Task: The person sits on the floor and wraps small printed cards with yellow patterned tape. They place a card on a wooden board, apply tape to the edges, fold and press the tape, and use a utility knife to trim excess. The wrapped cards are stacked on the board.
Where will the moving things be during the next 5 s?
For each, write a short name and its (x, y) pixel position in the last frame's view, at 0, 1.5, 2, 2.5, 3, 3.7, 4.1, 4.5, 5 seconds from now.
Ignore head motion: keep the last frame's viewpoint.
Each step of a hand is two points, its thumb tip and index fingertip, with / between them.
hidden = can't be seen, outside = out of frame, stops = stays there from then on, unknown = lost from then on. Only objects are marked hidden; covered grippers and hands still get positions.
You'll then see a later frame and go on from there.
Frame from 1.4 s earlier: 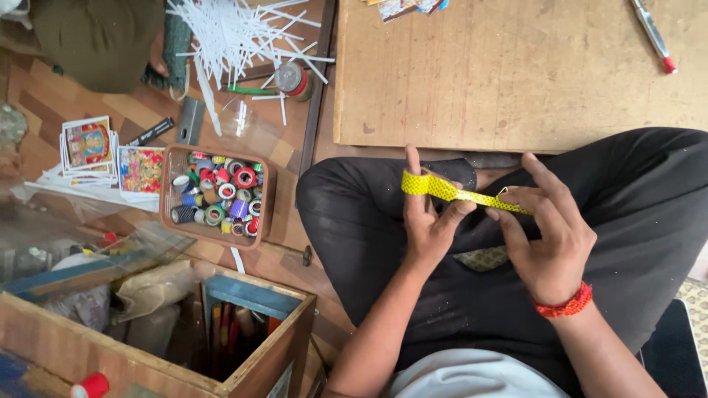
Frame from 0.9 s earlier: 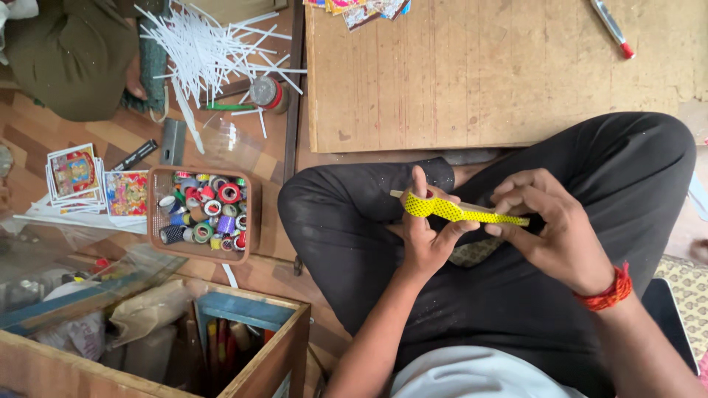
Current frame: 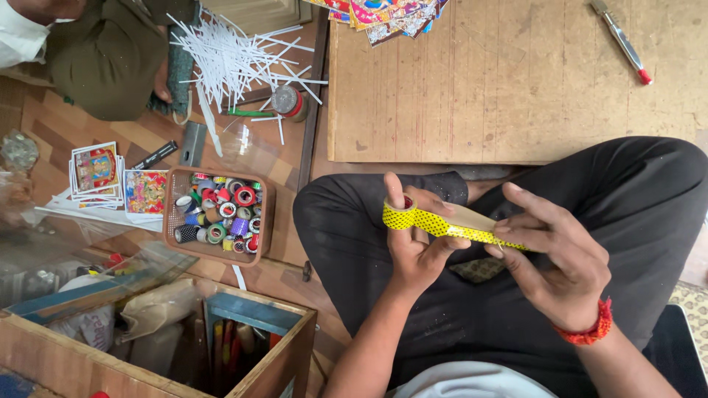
yellow-edged framed deity picture: (470, 223) (449, 179) (455, 181) (463, 180) (463, 181) (454, 188) (490, 191) (452, 196) (490, 199)
yellow patterned tape roll: (398, 216) (359, 137) (366, 141) (373, 136) (376, 136) (366, 145) (364, 154) (367, 158) (364, 175)
left hand: (466, 244)/(388, 173) (395, 140)/(361, 112) (404, 145)/(363, 116) (405, 138)/(362, 113) (401, 137)/(369, 111) (415, 148)/(357, 118) (406, 155)/(355, 127) (411, 160)/(358, 133) (399, 173)/(361, 150)
right hand: (494, 241)/(505, 228) (488, 186)/(494, 177) (508, 178)/(509, 171) (527, 170)/(512, 146) (435, 155)/(430, 130) (443, 152)/(458, 156) (427, 192)/(410, 152) (493, 200)/(489, 164) (423, 203)/(414, 170)

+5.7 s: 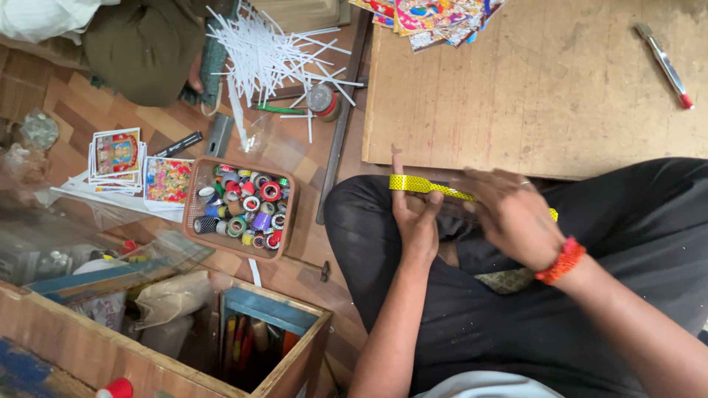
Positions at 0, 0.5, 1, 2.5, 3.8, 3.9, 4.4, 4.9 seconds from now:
yellow-edged framed deity picture: (470, 201) (498, 206) (506, 197) (505, 185) (495, 206) (479, 204) (499, 208) (487, 220)
yellow patterned tape roll: (402, 182) (406, 174) (479, 130) (438, 122) (417, 153) (416, 154) (412, 161) (395, 186)
left hand: (442, 194)/(398, 156) (464, 195)/(409, 141) (507, 170)/(487, 118) (490, 143)/(438, 91) (475, 164)/(420, 123) (470, 163)/(420, 123) (468, 168)/(409, 130) (462, 199)/(395, 158)
right hand: (476, 207)/(459, 182) (533, 226)/(548, 211) (513, 202)/(514, 187) (563, 177)/(559, 164) (504, 186)/(507, 164) (491, 198)/(485, 167) (578, 244)/(561, 197) (543, 75)/(542, 42)

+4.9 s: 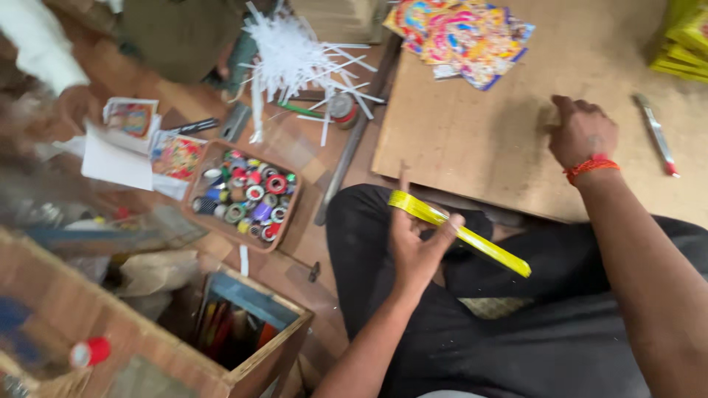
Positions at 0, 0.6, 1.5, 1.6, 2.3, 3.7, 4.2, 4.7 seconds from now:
yellow-edged framed deity picture: (481, 245) (497, 251) (501, 241) (509, 241) (486, 243) (484, 265) (483, 207) outside
yellow patterned tape roll: (400, 200) (411, 199) (408, 215) (417, 212) (436, 199) (439, 224) (395, 166) (408, 137)
left hand: (461, 222)/(404, 174) (482, 234)/(403, 173) (485, 223)/(402, 188) (493, 225)/(413, 185) (494, 237)/(443, 169) (482, 269)/(445, 192) (421, 172)/(407, 151) (428, 144)/(407, 137)
right hand: (548, 124)/(552, 95) (483, 205)/(481, 188) (524, 172)/(536, 145) (528, 195)/(533, 178) (502, 254)/(492, 225) (502, 280)/(507, 247) (507, 239)/(518, 228) outside

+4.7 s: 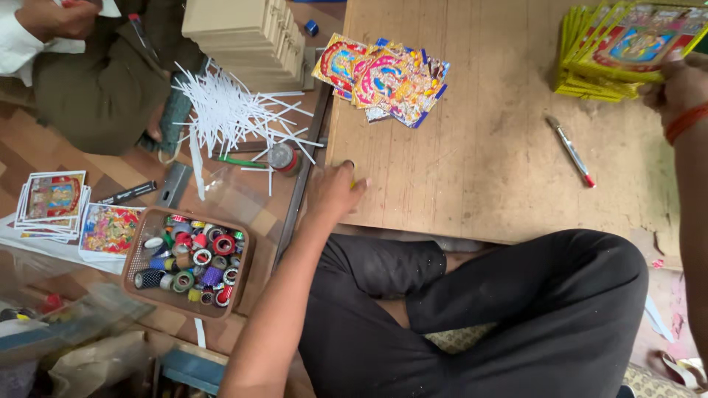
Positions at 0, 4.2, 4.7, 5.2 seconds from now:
yellow-edged framed deity picture: (639, 42) (628, 55) stops
yellow patterned tape roll: (352, 177) (349, 153) stops
pink and blue deity print: hidden (378, 58) (419, 182) (421, 203)
left hand: (371, 181)/(350, 176) (356, 63)/(349, 51) (415, 154)/(439, 144) (391, 184)/(398, 163)

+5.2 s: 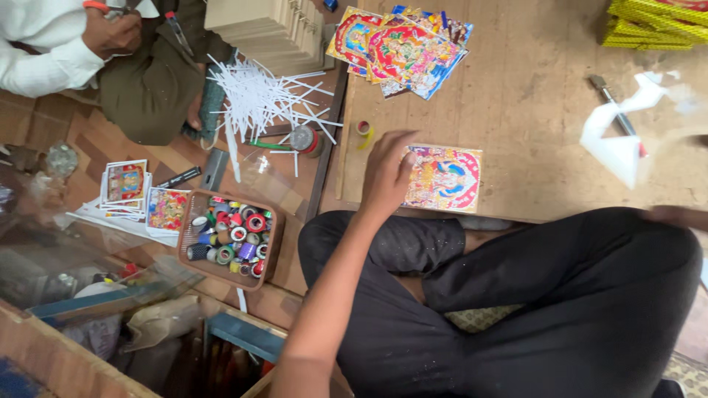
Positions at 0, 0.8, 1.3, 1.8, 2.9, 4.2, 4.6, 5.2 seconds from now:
yellow patterned tape roll: (364, 129) (364, 129) (364, 129) (364, 129) (364, 129) (364, 129) (364, 129) (448, 226)
left hand: (408, 160)/(414, 137) (397, 210)/(397, 182) (394, 204)/(393, 192) (396, 204)/(393, 194) (411, 197)/(399, 169) (408, 190)/(394, 162) (381, 148)/(365, 131) (461, 241)/(453, 208)

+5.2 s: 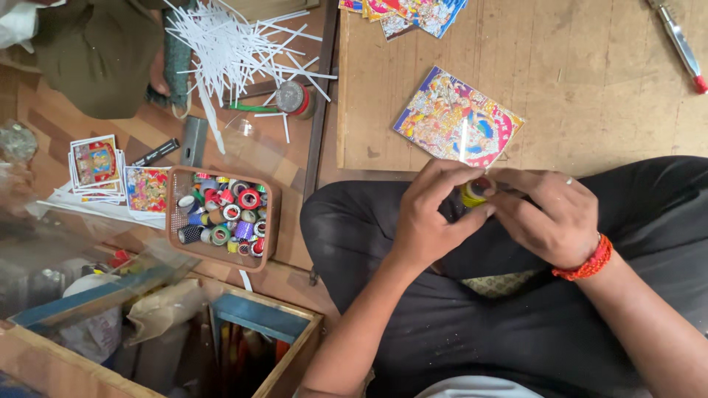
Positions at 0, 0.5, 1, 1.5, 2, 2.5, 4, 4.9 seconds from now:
yellow patterned tape roll: (476, 192) (498, 191) (492, 211) (491, 207) (486, 210) (490, 206) (476, 186) (477, 185)
left hand: (487, 206)/(478, 170) (470, 207)/(460, 184) (385, 137)/(369, 132) (391, 129)/(376, 126) (392, 130)/(377, 131) (392, 131)/(378, 135) (405, 131)/(375, 106) (390, 129)/(364, 85)
right hand: (494, 198)/(490, 191) (496, 204)/(509, 199) (485, 221)/(492, 209) (488, 218)/(489, 198) (485, 221)/(482, 201) (489, 218)/(480, 192) (481, 181)/(478, 165) (487, 180)/(475, 166)

